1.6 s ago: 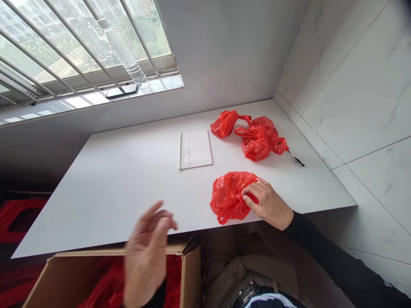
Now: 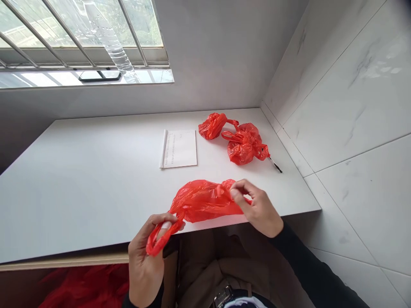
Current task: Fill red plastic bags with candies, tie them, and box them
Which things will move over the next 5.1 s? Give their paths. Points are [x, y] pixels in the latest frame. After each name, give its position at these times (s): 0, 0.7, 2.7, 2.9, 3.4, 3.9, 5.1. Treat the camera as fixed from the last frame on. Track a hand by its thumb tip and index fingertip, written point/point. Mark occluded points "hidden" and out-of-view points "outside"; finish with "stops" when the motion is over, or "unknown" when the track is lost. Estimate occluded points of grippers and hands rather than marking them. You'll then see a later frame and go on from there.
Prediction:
red plastic bag with candies: [202, 201] [199, 206] [212, 215] [213, 208] [216, 208] [218, 211] [218, 211]
left hand: [170, 225]/[175, 221] [148, 244]/[166, 244] [176, 262]/[173, 235] [196, 268]/[201, 235] [160, 215]/[174, 201] [157, 224]/[173, 194] [162, 225]/[172, 195]
right hand: [232, 192]/[231, 197] [223, 197]/[221, 202] [252, 211]/[242, 208] [215, 228]/[211, 232] [231, 208]/[221, 196] [227, 217]/[216, 198] [233, 220]/[220, 201]

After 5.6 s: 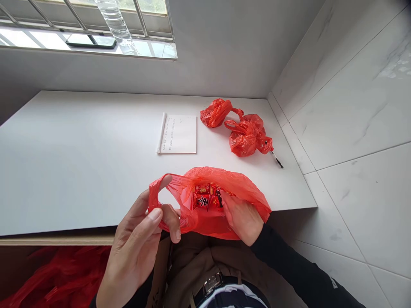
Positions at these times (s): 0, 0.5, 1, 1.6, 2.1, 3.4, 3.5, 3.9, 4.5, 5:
red plastic bag with candies: [217, 200] [214, 199] [216, 200] [214, 201] [221, 202] [238, 198] [238, 197] [229, 198] [228, 200] [221, 197]
left hand: [154, 208]/[166, 179] [166, 209]/[173, 182] [168, 213]/[174, 182] [168, 226]/[175, 231] [206, 229]/[210, 203] [186, 223]/[207, 214] [190, 224]/[211, 211] [254, 225]/[252, 194] [225, 186]/[236, 186] [208, 204]/[227, 194]

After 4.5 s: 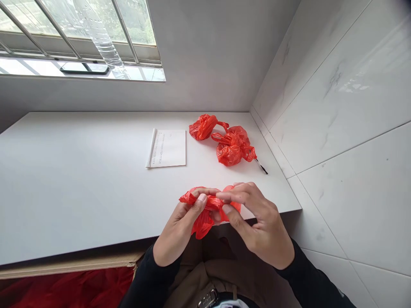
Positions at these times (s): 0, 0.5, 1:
left hand: [206, 196]/[217, 196] [195, 215]/[210, 204] [197, 218]/[204, 196]
right hand: [228, 210]/[217, 200] [218, 198]/[207, 191] [222, 201]/[217, 199]

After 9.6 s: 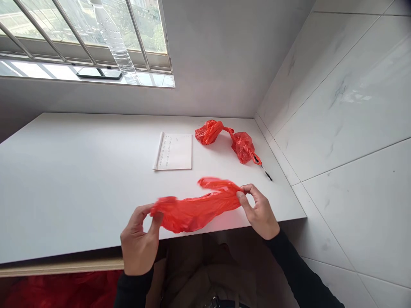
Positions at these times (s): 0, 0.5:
left hand: [163, 212]/[163, 207] [155, 226]/[151, 226]
right hand: [237, 194]/[237, 196] [246, 199]/[246, 203]

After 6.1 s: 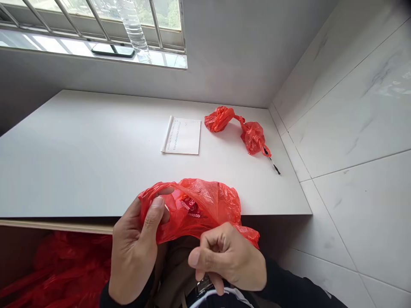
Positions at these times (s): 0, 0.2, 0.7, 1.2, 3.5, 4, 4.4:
red plastic bag with candies: hidden [198, 210] [199, 214] [189, 207] [207, 204] [206, 205] [210, 204]
right hand: [190, 266]/[193, 277] [197, 297]/[175, 268] [218, 206]/[210, 201] unknown

